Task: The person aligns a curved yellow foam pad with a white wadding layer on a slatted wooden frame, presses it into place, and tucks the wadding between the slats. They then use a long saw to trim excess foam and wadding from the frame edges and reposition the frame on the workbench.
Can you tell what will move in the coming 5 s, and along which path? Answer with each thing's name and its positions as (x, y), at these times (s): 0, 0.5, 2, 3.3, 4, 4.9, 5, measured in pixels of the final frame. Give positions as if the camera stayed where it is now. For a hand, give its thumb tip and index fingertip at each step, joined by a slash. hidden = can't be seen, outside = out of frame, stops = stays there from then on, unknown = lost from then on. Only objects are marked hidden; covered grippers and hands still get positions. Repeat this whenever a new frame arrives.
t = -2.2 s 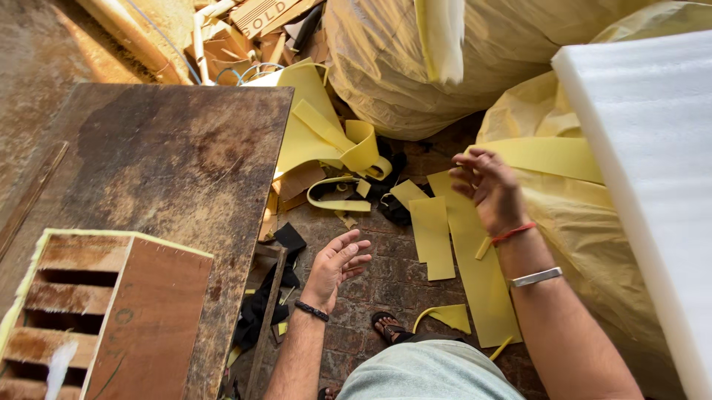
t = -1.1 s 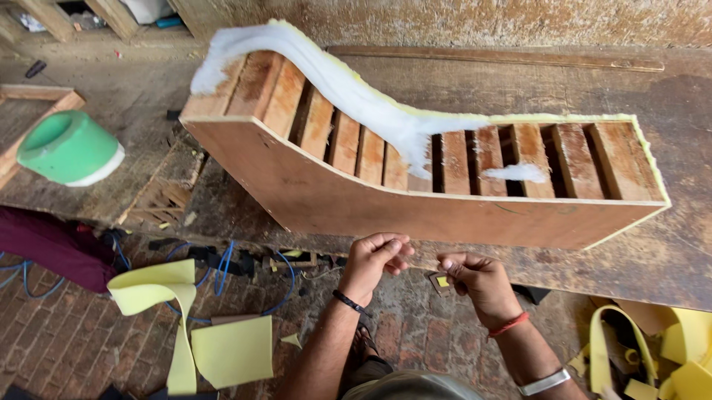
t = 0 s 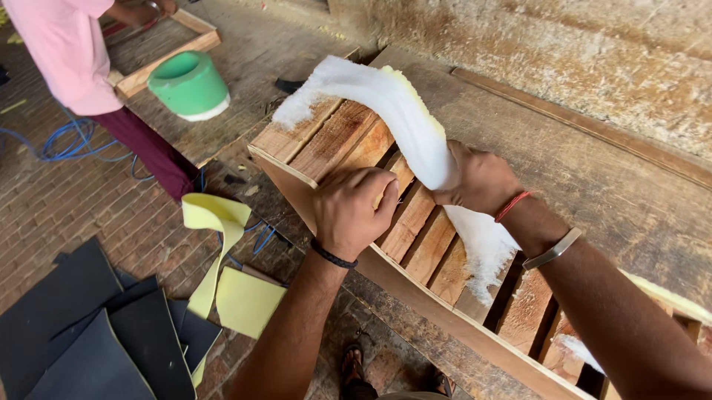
long white wadding strip with yellow foam edge: (403, 114) (395, 114) (421, 144) (409, 126) (409, 124) (404, 133) (404, 136)
left hand: (393, 180)/(390, 176) (385, 174)/(381, 173) (497, 253)/(507, 222) (494, 227)/(498, 195) (487, 241)/(476, 194) (526, 230)/(521, 196) (549, 257)/(549, 214)
right hand: (432, 198)/(449, 153) (430, 196)/(444, 163) (426, 313)/(428, 330) (392, 274)/(404, 283) (392, 270)/(404, 278) (388, 271)/(400, 280) (390, 273)/(401, 273)

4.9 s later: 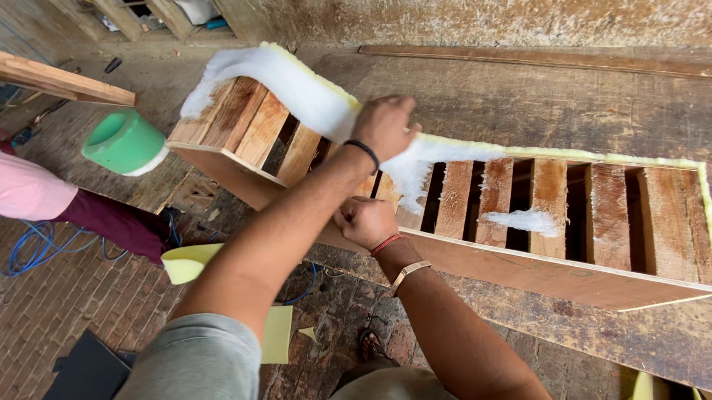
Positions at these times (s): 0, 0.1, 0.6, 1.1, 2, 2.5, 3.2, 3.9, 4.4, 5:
long white wadding strip with yellow foam edge: (298, 87) (300, 89) (303, 95) (306, 95) (298, 87) (282, 77) (309, 86) (321, 71) (332, 82) outside
left hand: (424, 128)/(412, 103) (452, 143)/(440, 109) (457, 165)/(438, 144) (454, 167)/(439, 143) (356, 180)/(350, 167) (309, 191)/(298, 179) (311, 135)/(306, 134) (313, 119)/(315, 115) (374, 164)/(368, 146) (326, 126)/(307, 99)
right hand: (333, 212)/(348, 217) (336, 214)/(347, 212) (339, 212)/(346, 204) (337, 211)/(343, 201) (337, 210)/(354, 218) (361, 172)/(364, 158) (357, 146)/(366, 139) (390, 120)/(401, 121) (409, 102)/(404, 138) outside

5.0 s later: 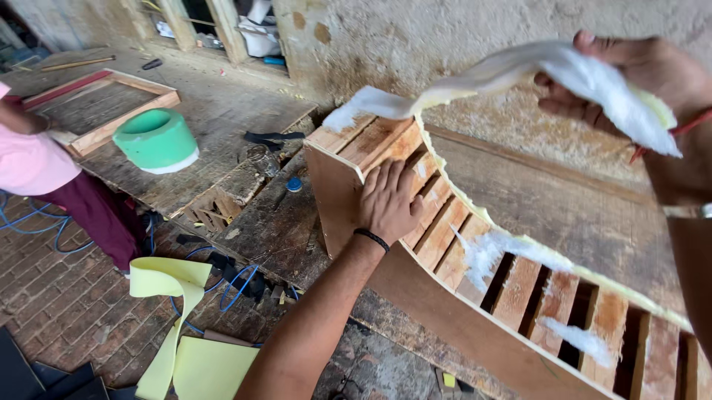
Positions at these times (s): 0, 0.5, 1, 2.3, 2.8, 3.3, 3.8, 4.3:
long white wadding strip with yellow foam edge: (523, 64) outside (670, 109) outside hidden hidden hidden hidden
left hand: (417, 196)/(408, 170) (422, 194)/(409, 170) (433, 209)/(427, 189) outside outside outside outside (336, 327)/(342, 325)
right hand: (567, 83)/(563, 39) outside (624, 173)/(674, 132) outside unknown

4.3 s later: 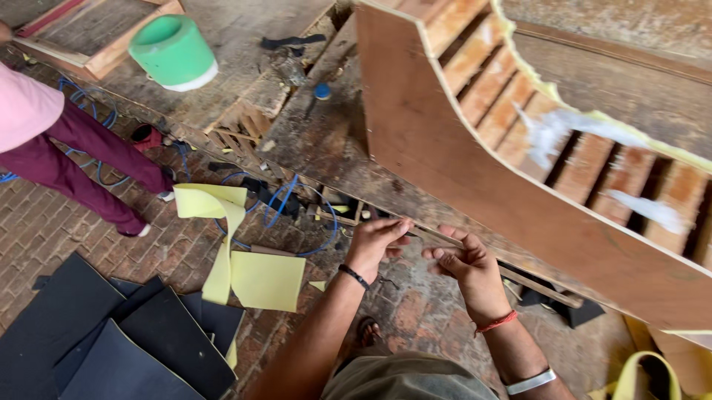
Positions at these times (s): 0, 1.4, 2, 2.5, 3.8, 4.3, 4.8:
long metal saw blade: (495, 267) (372, 186) (653, 329) (687, 276) (671, 272) (681, 245) (695, 254)
small white wadding tuft: (649, 210) (649, 210) (649, 210) (670, 240) (672, 239) (615, 208) (645, 271)
left hand: (402, 224)/(407, 223) (319, 167)/(322, 173) (435, 263)/(437, 268) (630, 245)/(632, 233) (636, 232)/(634, 228) (591, 202)/(593, 196) (623, 263)/(631, 253)
right hand: (442, 250)/(440, 234) (393, 218)/(392, 216) (605, 379)/(605, 372) (676, 336)/(693, 320) (667, 338)/(681, 316) (668, 320)/(677, 302) (658, 317)/(641, 303)

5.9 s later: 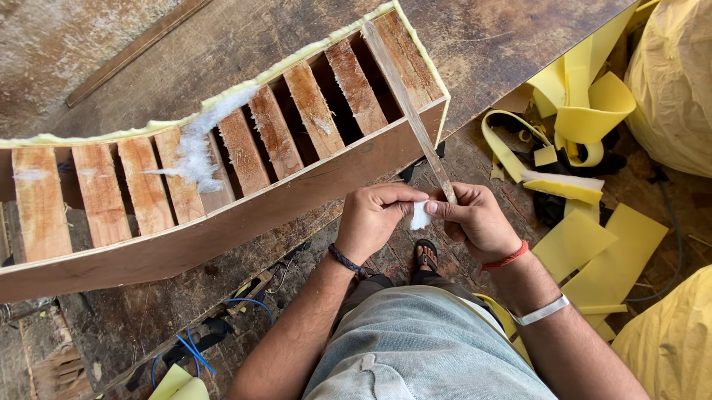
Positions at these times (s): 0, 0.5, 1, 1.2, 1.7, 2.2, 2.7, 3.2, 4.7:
long metal saw blade: (412, 120) (413, 129) (498, 92) (520, 99) (509, 103) (519, 103) (508, 105) (503, 117) (613, 104)
small white wadding tuft: (419, 214) (432, 219) (483, 206) (493, 204) (496, 205) (496, 209) (490, 209) (480, 234) hidden
left hand: (415, 204)/(421, 195) (413, 214)/(421, 185) (468, 212)/(474, 181) (476, 210)/(478, 197) (480, 210)/(473, 192) (484, 209)/(472, 183) (482, 214)/(474, 195) (463, 225)/(468, 211) (466, 189)/(468, 180)
right hand: (432, 206)/(427, 203) (450, 209)/(447, 207) (493, 201)/(492, 191) (505, 209)/(494, 198) (493, 213)/(495, 191) (501, 207)/(497, 189) (493, 208)/(489, 195) (486, 218)/(477, 211) (581, 183)/(576, 171)

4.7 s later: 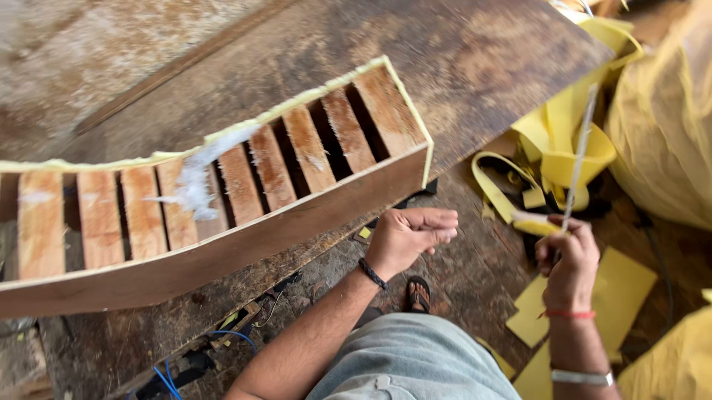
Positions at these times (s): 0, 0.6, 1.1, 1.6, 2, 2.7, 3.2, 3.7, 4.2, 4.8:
long metal saw blade: (580, 161) (337, 147) (279, 130) (247, 121) (225, 123) (217, 154) (229, 168) (214, 154) (221, 160) (215, 163)
ragged white wadding remnant with foam edge: (202, 163) (202, 163) (202, 163) (202, 163) (202, 163) (194, 148) (202, 150) (201, 152) (211, 156) (202, 158)
left hand: (446, 232)/(448, 223) (314, 219)/(316, 213) (222, 213)/(221, 213) (221, 214)/(229, 222) (217, 218)/(227, 230) (209, 218)/(220, 232) (203, 211)/(222, 220) (203, 213)/(214, 222) (187, 233)/(186, 245) (190, 235)/(182, 254)
right hand: (555, 231)/(551, 219) (367, 193)/(362, 168) (306, 165)/(305, 146) (261, 160)/(269, 148) (246, 176)/(253, 157) (235, 201)/(243, 179) (252, 219)/(265, 184) (238, 203)/(245, 180) (243, 203)/(248, 179) (240, 217)/(248, 192)

